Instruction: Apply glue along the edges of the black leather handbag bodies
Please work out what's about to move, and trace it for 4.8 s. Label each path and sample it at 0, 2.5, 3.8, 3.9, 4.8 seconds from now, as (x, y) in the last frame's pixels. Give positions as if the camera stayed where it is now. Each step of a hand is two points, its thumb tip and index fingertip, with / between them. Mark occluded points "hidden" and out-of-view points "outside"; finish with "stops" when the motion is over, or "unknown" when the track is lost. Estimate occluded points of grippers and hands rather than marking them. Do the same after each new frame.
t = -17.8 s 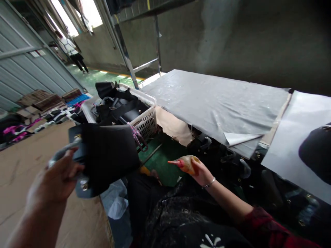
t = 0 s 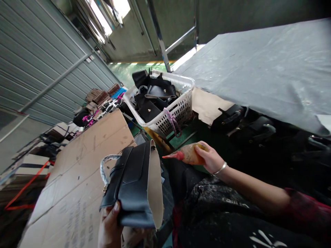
glue squeeze bottle with red nozzle: (188, 154) (183, 162) (186, 158) (183, 155) (188, 180)
right hand: (194, 146)/(196, 148) (182, 154)/(187, 155) (187, 151)/(191, 153) (185, 149)/(189, 150) (187, 172)/(193, 173)

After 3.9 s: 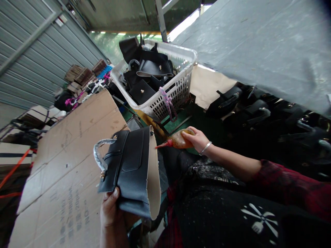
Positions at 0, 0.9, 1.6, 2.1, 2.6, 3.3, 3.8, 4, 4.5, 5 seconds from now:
glue squeeze bottle with red nozzle: (179, 141) (184, 166) (187, 152) (173, 143) (176, 151) (172, 142) (178, 150) (173, 140) (173, 143) (183, 153)
black leather handbag with wrapped handle: (130, 170) hidden (124, 165) hidden hidden (125, 165) (126, 165) (126, 165) (126, 165) (129, 165)
right hand: (181, 134)/(185, 135) (184, 158)/(189, 158) (189, 143)/(192, 143) (172, 136)/(178, 135) (175, 144)/(180, 143) (173, 136)/(178, 135) (177, 143)/(182, 142) (175, 134)/(179, 133) (174, 137)/(179, 136) (184, 146)/(179, 148)

